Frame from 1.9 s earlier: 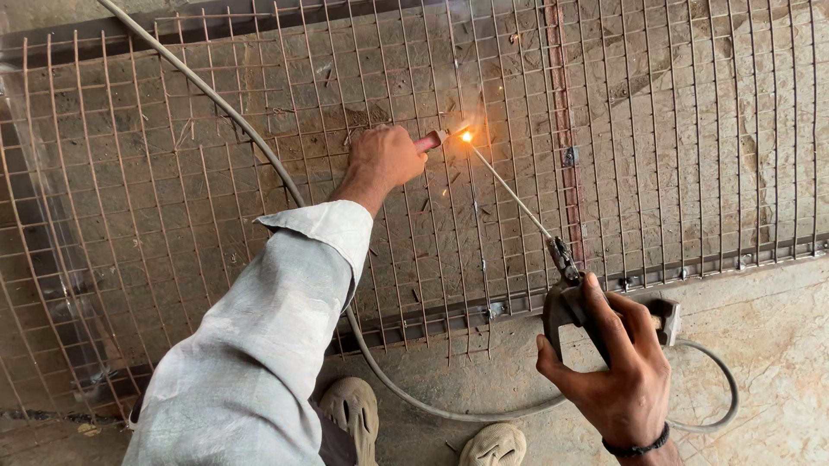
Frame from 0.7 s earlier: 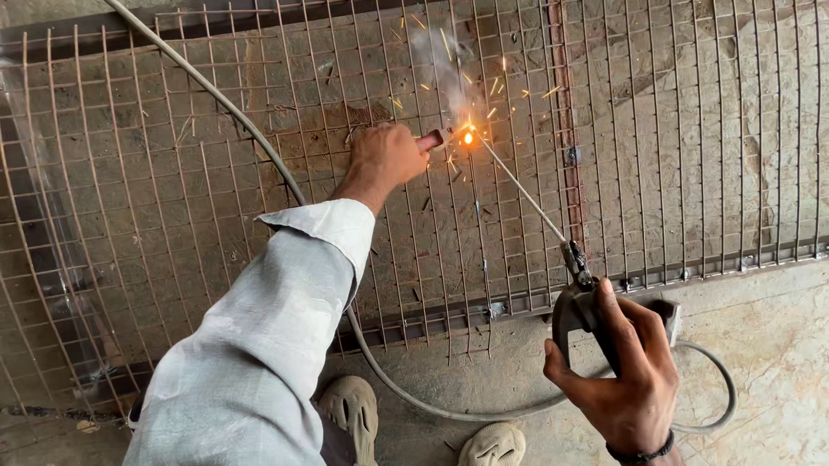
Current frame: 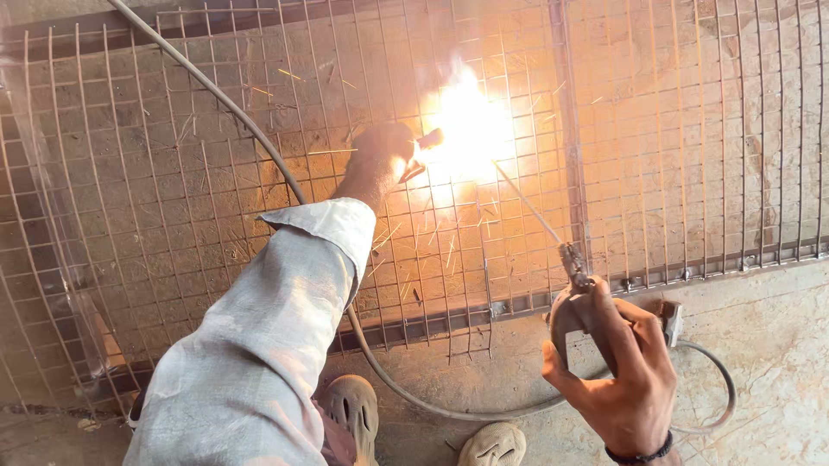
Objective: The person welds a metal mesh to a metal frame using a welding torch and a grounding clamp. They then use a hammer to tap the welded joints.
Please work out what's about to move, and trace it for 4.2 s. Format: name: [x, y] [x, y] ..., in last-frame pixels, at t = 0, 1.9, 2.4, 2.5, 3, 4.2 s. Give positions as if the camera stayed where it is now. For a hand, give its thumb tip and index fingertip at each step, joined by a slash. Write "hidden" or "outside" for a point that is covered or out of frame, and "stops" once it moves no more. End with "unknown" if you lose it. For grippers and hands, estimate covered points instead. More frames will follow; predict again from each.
black welding torch with electrode rod: [578, 303] [796, 361] [780, 358] [780, 368] [767, 372] [745, 350]
pink-handled pliers: [431, 138] [433, 128] [437, 122] [434, 121] [399, 79] [431, 93]
left hand: [427, 144]/[402, 155] [418, 150]/[397, 144] [412, 145]/[399, 146] [407, 140]/[396, 142] [394, 103]/[386, 110] [430, 123]/[395, 126]
right hand: [550, 346]/[601, 281] [754, 380]/[772, 335] [735, 423]/[737, 371] [735, 438]/[736, 384] [744, 346]/[740, 361] [702, 363]/[716, 370]

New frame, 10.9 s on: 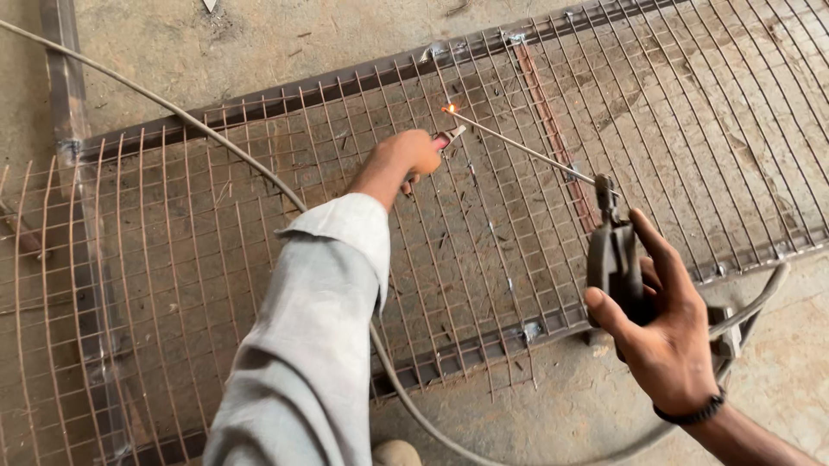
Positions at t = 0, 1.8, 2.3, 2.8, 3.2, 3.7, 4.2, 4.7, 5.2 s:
black welding torch with electrode rod: [617, 261] [819, 353] [794, 366] [789, 400] [785, 426] [779, 457] stops
pink-handled pliers: [443, 140] [582, 434] [618, 405] stops
wooden-handled hammer: [723, 337] [723, 337] [688, 369] [681, 402] [643, 425] [609, 459] outside outside [429, 404]
grey welding cable: [392, 375] [392, 375] [392, 375] [392, 375] [392, 375] [392, 375] [388, 406] [330, 432] [313, 446]
left hand: [428, 160]/[418, 168] [555, 458]/[563, 430] [659, 369]/[665, 336] [692, 422]/[672, 427] [615, 431]/[585, 453] outside/[513, 448] [383, 411]/[377, 405] [330, 436]/[323, 436] [383, 350]/[368, 310]
right hand: [590, 295]/[647, 216] [745, 399]/[797, 361] [744, 371]/[782, 368] unknown

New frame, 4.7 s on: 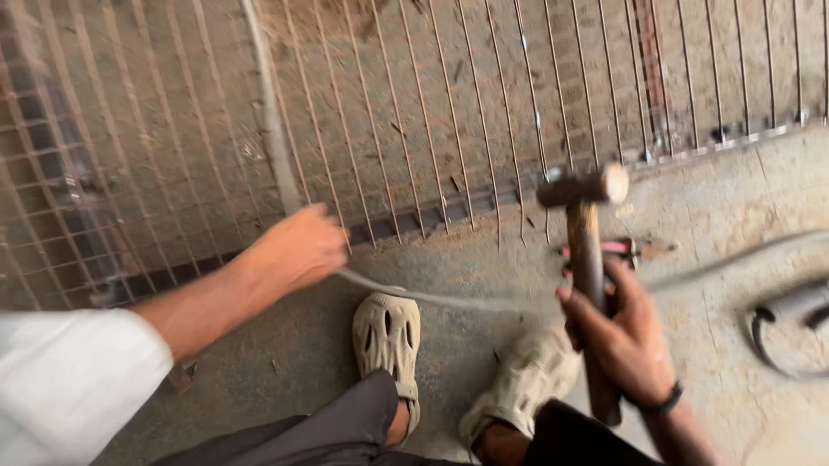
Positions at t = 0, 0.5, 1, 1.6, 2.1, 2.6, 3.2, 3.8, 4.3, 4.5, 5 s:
wooden-handled hammer: [586, 252] [504, 144] [441, 105] [398, 137] [354, 147] [280, 144] [301, 126] [427, 157] [477, 171] [459, 191] [433, 191]
left hand: [319, 260]/[311, 260] [375, 163]/[358, 118] [403, 128]/[376, 75] [388, 124]/[369, 94] [353, 113]/[333, 65] [328, 115]/[301, 69] [344, 121]/[304, 68] [336, 124]/[304, 72] [337, 126]/[304, 75] [336, 126]/[301, 75] [331, 141]/[295, 75]
right hand: [563, 291]/[571, 268] [522, 241]/[533, 224] [494, 207]/[502, 220] [514, 216]/[521, 234] [491, 236]/[496, 240] [460, 218]/[476, 224] [461, 205]/[471, 217] [522, 234]/[527, 250] [538, 247]/[545, 253] [528, 253]/[548, 266] [537, 248]/[567, 261]

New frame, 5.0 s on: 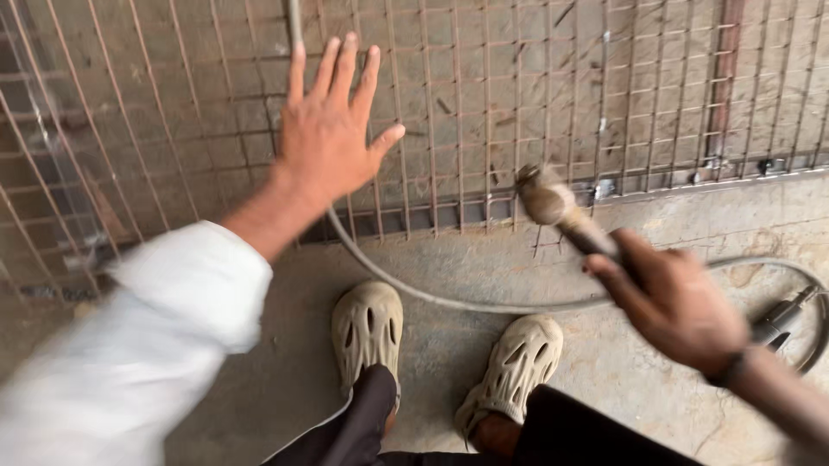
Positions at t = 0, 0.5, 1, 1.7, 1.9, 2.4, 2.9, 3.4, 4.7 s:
wooden-handled hammer: [580, 230] [491, 183] [452, 195] [479, 232] [385, 227] [344, 252] [397, 217] [405, 163] [419, 6]
left hand: [398, 125]/[369, 44] [379, 127]/[360, 37] [156, 155]/[182, 80] [293, 106]/[261, 32] [292, 112]/[261, 37] [288, 109]/[263, 35] [281, 101]/[264, 36] [279, 103]/[269, 36] [278, 109]/[269, 39]
right hand: [594, 264]/[615, 277] [507, 219]/[541, 257] [442, 222]/[446, 258] [410, 250]/[406, 266] [389, 258]/[399, 269] [331, 277]/[350, 282] [364, 237]/[375, 251] [393, 187]/[405, 225] [368, 22]/[389, 60]

